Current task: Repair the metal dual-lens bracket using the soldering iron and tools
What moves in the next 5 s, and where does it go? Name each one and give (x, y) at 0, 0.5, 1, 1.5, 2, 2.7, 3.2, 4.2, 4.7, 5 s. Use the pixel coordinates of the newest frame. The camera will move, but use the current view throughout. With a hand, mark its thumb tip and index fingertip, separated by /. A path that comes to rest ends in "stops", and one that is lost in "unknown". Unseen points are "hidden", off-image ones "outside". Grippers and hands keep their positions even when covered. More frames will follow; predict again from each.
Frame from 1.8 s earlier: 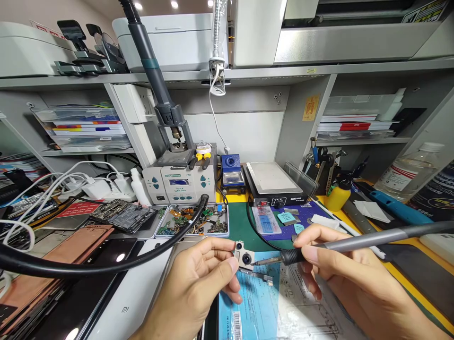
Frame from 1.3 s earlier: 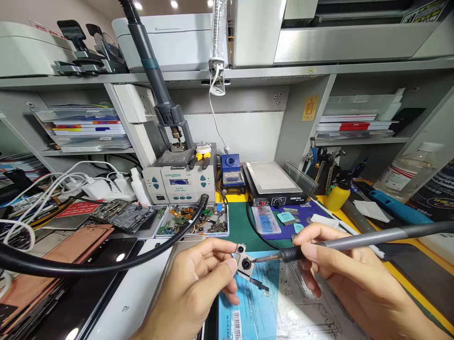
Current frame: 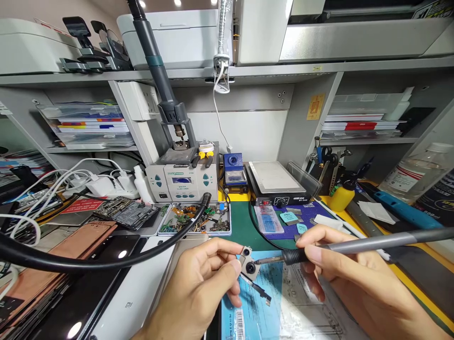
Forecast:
left hand: (245, 256)/(245, 257) (245, 255)/(245, 256) (247, 260)/(247, 259) (246, 260)/(247, 259) (249, 268)/(245, 255) (245, 269)/(240, 241) (246, 272)/(238, 239) (250, 279)/(240, 239) (253, 283)/(239, 238) (252, 283)/(239, 240)

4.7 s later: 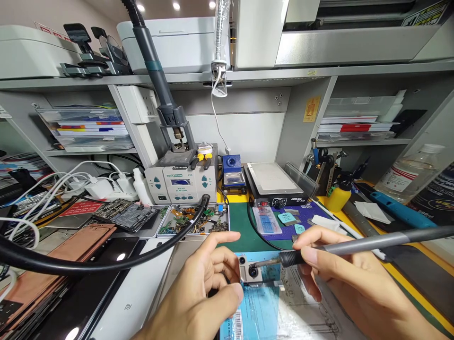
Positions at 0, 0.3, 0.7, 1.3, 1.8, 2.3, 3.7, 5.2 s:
left hand: (250, 282)/(237, 239) (249, 282)/(237, 241) (247, 287)/(236, 237) (242, 287)/(233, 234) (236, 289)/(232, 234) (237, 289)/(233, 235) (241, 291)/(237, 241) (253, 270)/(245, 255)

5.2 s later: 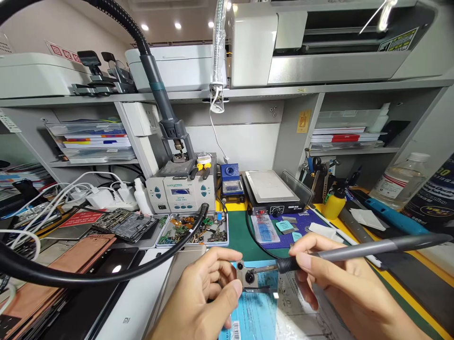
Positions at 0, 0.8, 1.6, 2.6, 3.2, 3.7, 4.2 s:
gray soldering iron: (328, 256) (330, 254) (333, 254) stops
left hand: (249, 278)/(243, 264) (244, 288)/(238, 254) (253, 288)/(243, 257) (245, 269)/(237, 250) (248, 275)/(240, 250) (250, 284)/(244, 262) (250, 281)/(242, 257)
right hand: (298, 251)/(295, 265) (300, 250)/(297, 263) (302, 248)/(298, 263) (303, 245)/(299, 259) (303, 243)/(301, 258) (301, 247)/(296, 258) (300, 250)/(298, 261)

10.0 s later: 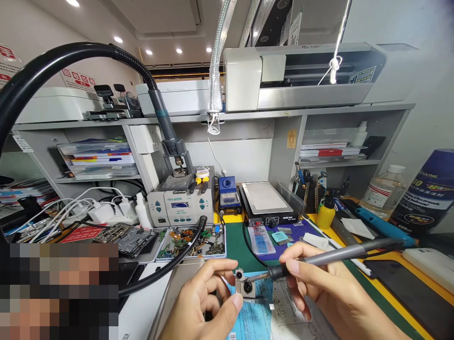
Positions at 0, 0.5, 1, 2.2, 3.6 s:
left hand: (243, 286)/(236, 267) (247, 293)/(237, 268) (245, 286)/(239, 272) (242, 289)/(238, 272) (244, 289)/(240, 281)

